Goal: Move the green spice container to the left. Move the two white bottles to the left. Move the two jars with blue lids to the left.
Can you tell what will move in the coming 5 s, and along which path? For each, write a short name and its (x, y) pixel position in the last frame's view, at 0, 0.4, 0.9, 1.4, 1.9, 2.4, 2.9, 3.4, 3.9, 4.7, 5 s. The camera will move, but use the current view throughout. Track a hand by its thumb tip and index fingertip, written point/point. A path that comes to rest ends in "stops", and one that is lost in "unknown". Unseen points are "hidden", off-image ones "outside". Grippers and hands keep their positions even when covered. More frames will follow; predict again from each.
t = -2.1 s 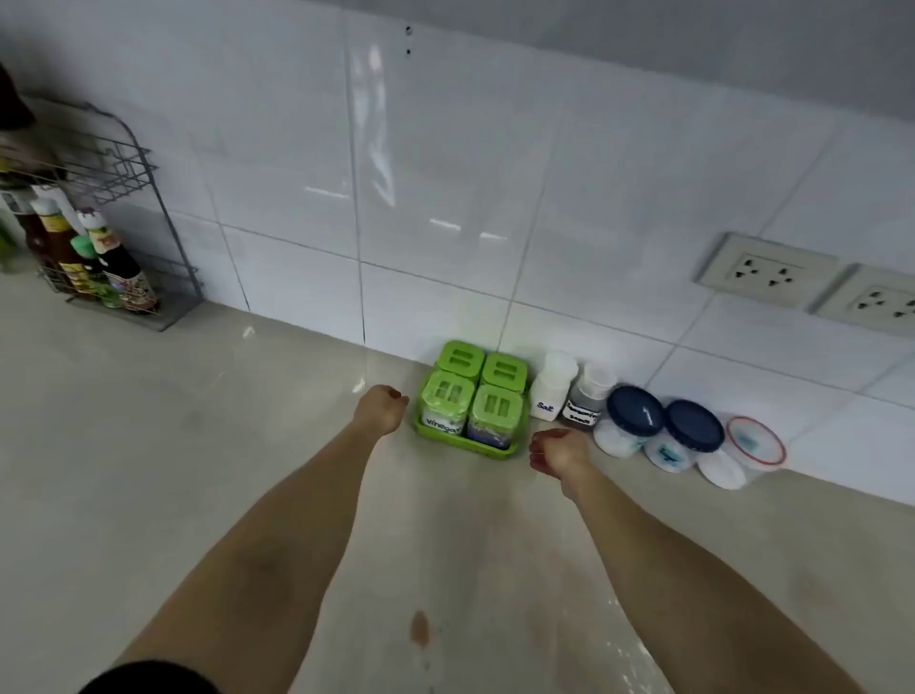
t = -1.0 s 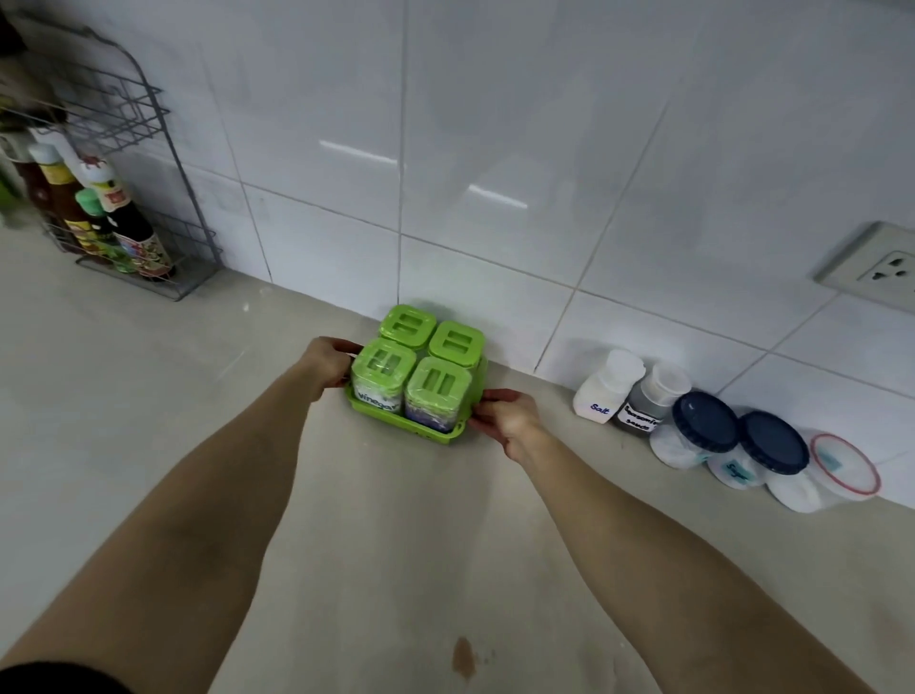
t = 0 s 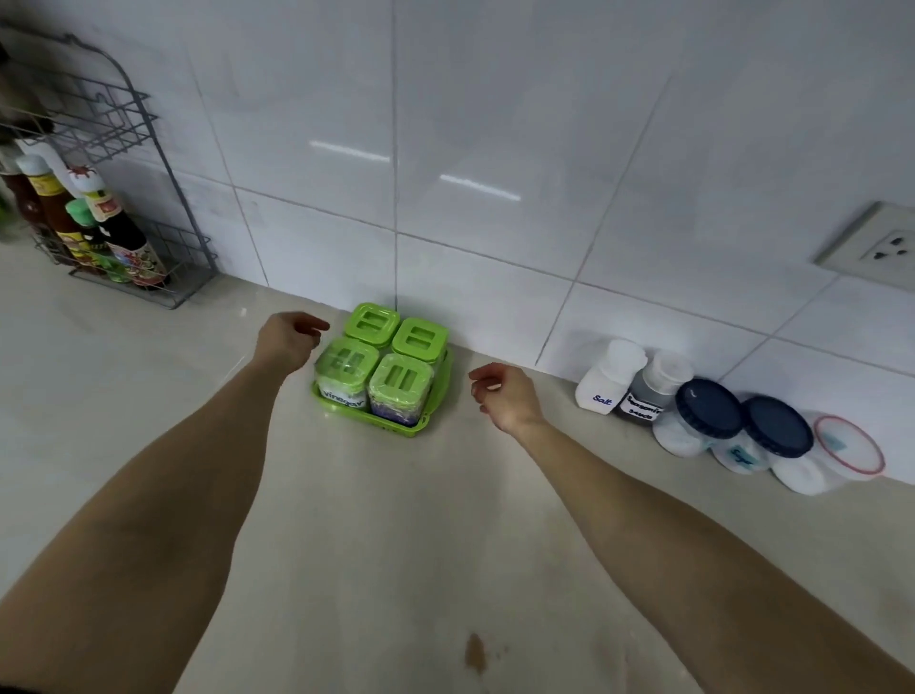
white salt bottle: (609, 376) (609, 376) (617, 380) (582, 405) (451, 440) (332, 414) (324, 409) stops
white bottle with dark sauce: (653, 388) (653, 388) (663, 392) (651, 415) (521, 464) (394, 435) (380, 427) (386, 420) stops
left hand: (316, 339)/(329, 327) (533, 330)/(529, 314) (639, 378)/(618, 340) (596, 407)/(581, 368) (459, 445)/(455, 397) (330, 419)/(331, 374) (322, 414)/(318, 370) (314, 387)/(337, 349) (562, 414)/(564, 393) (738, 444)/(697, 385) (728, 441)/(686, 388)
right hand: (483, 391)/(473, 381) (652, 373)/(659, 352) (662, 386)/(685, 355) (653, 409)/(664, 380) (512, 459)/(538, 420) (379, 435)/(410, 397) (365, 426)/(397, 387) (398, 444)/(426, 381) (706, 473)/(716, 444) (759, 449)/(794, 426) (755, 457)/(787, 425)

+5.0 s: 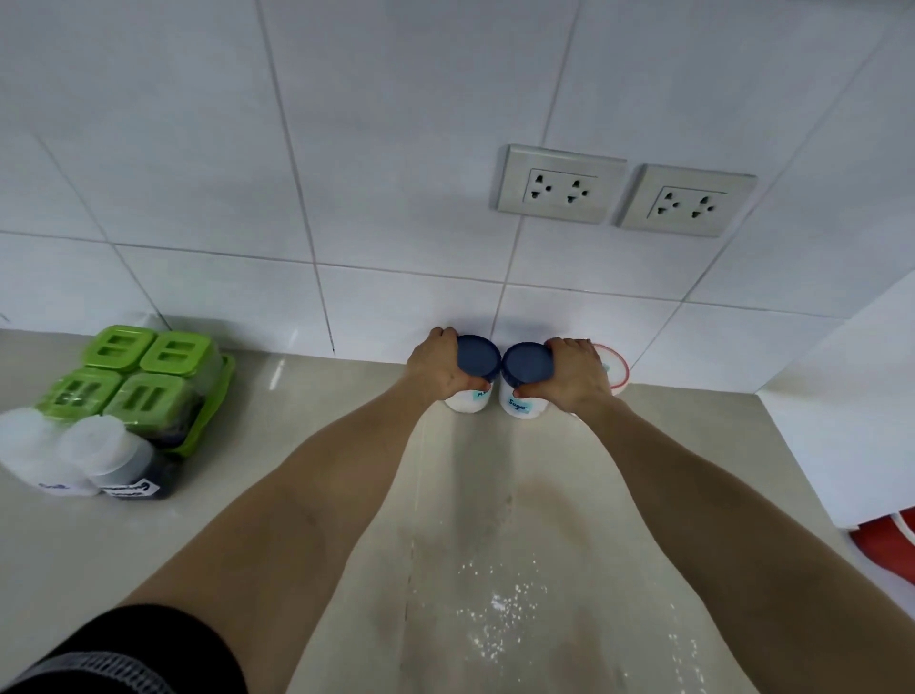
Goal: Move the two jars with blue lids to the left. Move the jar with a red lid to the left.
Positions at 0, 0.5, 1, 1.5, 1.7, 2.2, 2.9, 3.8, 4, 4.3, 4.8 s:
jar with blue lid: (473, 372) (372, 424) (107, 528) outside outside outside stops
jar with blue lid: (526, 379) (455, 438) (215, 517) (67, 537) (77, 534) (98, 533) stops
clear jar with red-rimmed lid: (610, 369) (610, 369) (610, 369) (610, 369) (610, 369) (610, 369) (610, 369) (590, 377) (589, 377) (549, 400) (352, 504)
left hand: (487, 387)/(455, 345) (385, 449)/(356, 388) (84, 571)/(79, 483) outside outside outside (235, 493)/(245, 441) (444, 455)/(426, 411) (442, 454)/(426, 411) (438, 461)/(419, 416) (192, 668)/(199, 566)
right hand: (513, 396)/(544, 360) (434, 467)/(470, 406) (146, 577)/(217, 475) outside/(71, 496) outside/(77, 493) (19, 593)/(98, 490) (357, 496)/(393, 445) (567, 378)/(622, 358) (566, 379)/(617, 359) (528, 411)/(578, 371) (302, 574)/(359, 462)

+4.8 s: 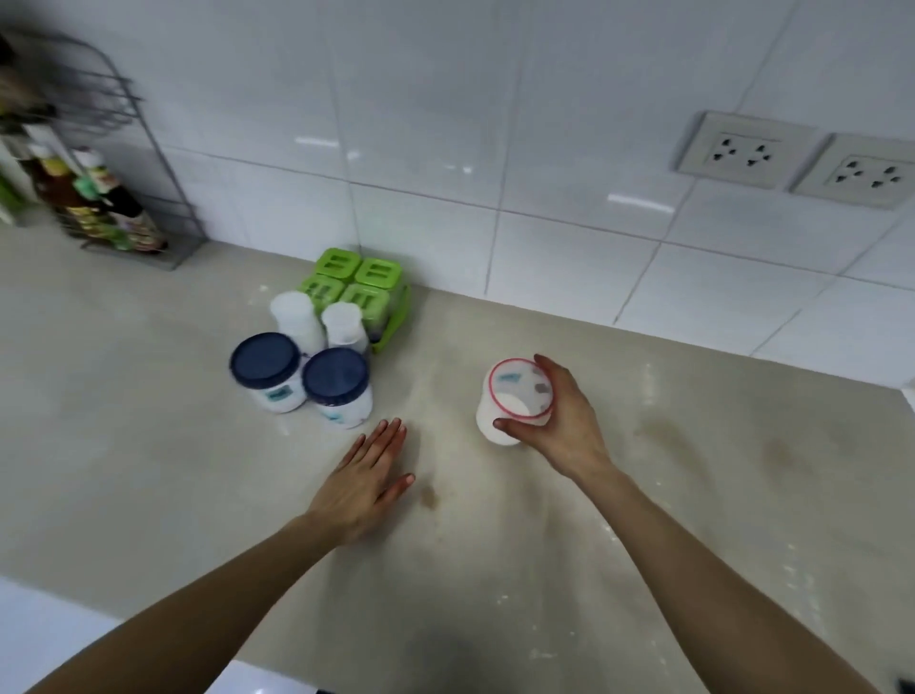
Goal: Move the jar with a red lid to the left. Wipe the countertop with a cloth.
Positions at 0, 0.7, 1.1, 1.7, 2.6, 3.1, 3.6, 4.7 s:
clear jar with red-rimmed lid: (515, 401) (291, 438) (284, 431) stops
dark blue cloth: hidden hidden hidden hidden outside outside outside (420, 542)
left hand: (415, 476)/(405, 421) (223, 481)/(221, 431) (225, 483)/(219, 434) (234, 523)/(245, 481) outside/(699, 646) outside outside (371, 488)/(375, 452)
right hand: (497, 428)/(537, 360) (239, 473)/(305, 406) (223, 461)/(298, 407) (311, 492)/(332, 468) outside outside outside (469, 527)/(491, 486)

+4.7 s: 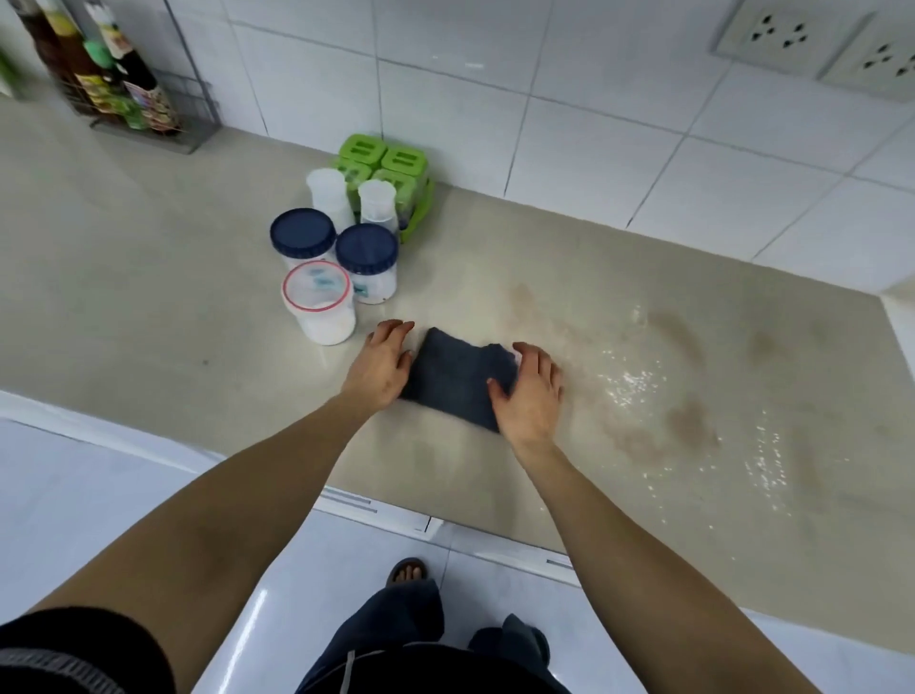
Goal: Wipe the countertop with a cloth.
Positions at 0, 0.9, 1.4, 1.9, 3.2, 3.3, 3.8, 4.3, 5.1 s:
dark blue cloth: (460, 378) (446, 399) (426, 395) (422, 393) (222, 366) (224, 393) (262, 417) (488, 467) (620, 408)
left hand: (407, 350)/(408, 323) (378, 377)/(374, 339) (268, 404)/(259, 364) (260, 406)/(247, 368) (133, 379)/(118, 347) (133, 380)/(118, 348) (139, 379)/(118, 348) (400, 413)/(397, 371) (487, 406)/(482, 363)
right hand: (495, 382)/(515, 350) (424, 423)/(423, 382) (387, 408)/(403, 364) (374, 393)/(390, 356) (179, 386)/(183, 350) (193, 426)/(188, 388) (223, 444)/(222, 404) (457, 471)/(468, 429) (579, 388)/(607, 366)

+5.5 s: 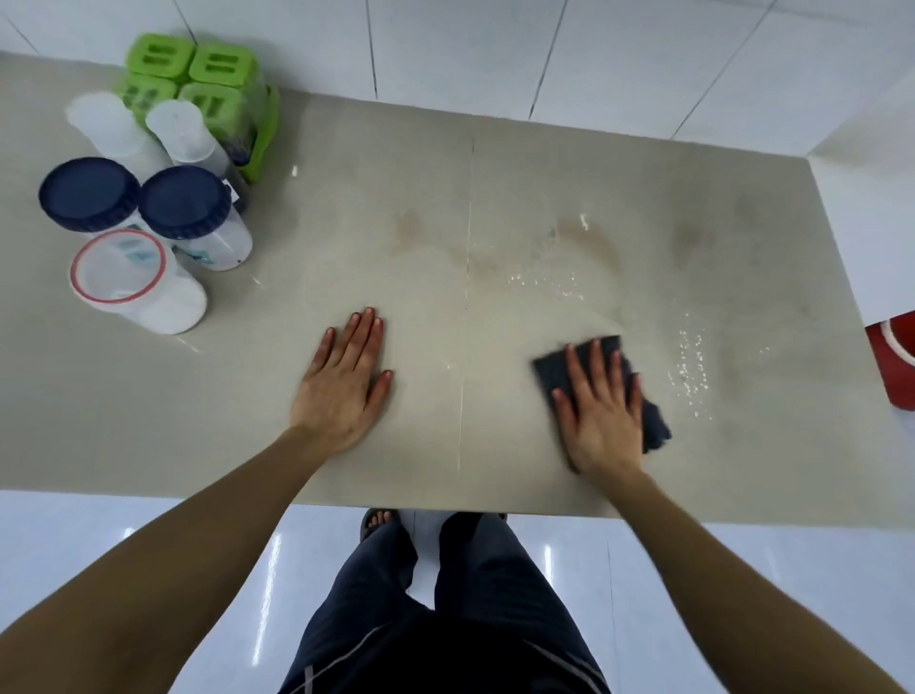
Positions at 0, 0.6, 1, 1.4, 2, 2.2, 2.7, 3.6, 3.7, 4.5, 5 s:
dark blue cloth: (600, 401) (552, 357) (567, 225) (497, 310) (438, 369) (544, 377) (490, 329) (408, 261) (480, 262) (521, 307) (511, 414)
left hand: (384, 368)/(372, 319) (353, 292)/(336, 247) (353, 291)/(335, 246) (352, 290)/(335, 246) (351, 292)/(335, 249) (350, 292)/(333, 249) (320, 262)/(303, 220) (319, 262)/(301, 220) (319, 262)/(301, 220) (316, 264)/(300, 223) (434, 293)/(423, 246)
right hand: (561, 379)/(577, 340) (524, 349)/(535, 308) (519, 207)/(543, 183) (470, 313)/(475, 274) (407, 384)/(414, 337) (504, 363)/(520, 323) (452, 338)/(459, 295) (382, 270)/(384, 234) (444, 259)/(454, 224) (482, 289)/(511, 261) (481, 412)/(498, 370)

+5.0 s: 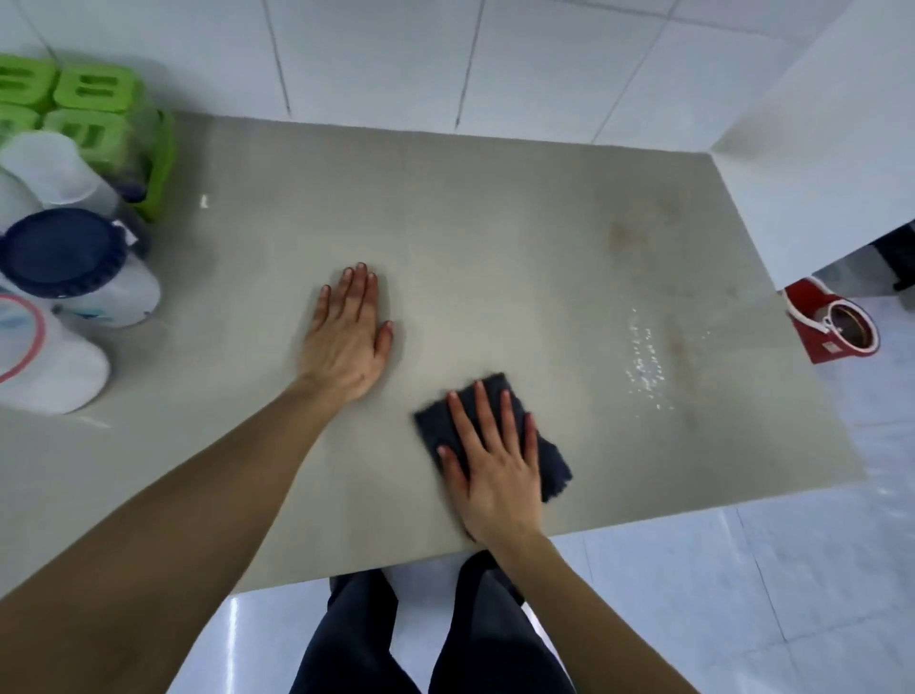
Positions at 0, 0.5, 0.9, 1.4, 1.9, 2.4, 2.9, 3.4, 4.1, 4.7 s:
dark blue cloth: (493, 441) (793, 418) (663, 325) (729, 365) (647, 382) (703, 383) (728, 396) (678, 268) (716, 237) (665, 311)
left hand: (393, 322)/(375, 273) (534, 347)/(510, 301) (537, 346)/(514, 301) (540, 346)/(515, 299) (540, 345)/(514, 299) (539, 346)/(513, 300) (539, 331)/(511, 286) (537, 301)/(511, 261) stops
right hand: (462, 444)/(473, 396) (759, 392)/(777, 366) (634, 311)/(647, 282) (690, 348)/(700, 315) (632, 361)/(612, 339) (670, 372)/(671, 336) (696, 395)/(694, 354) (638, 262)/(649, 235) (690, 220)/(706, 202) (635, 325)/(626, 288)

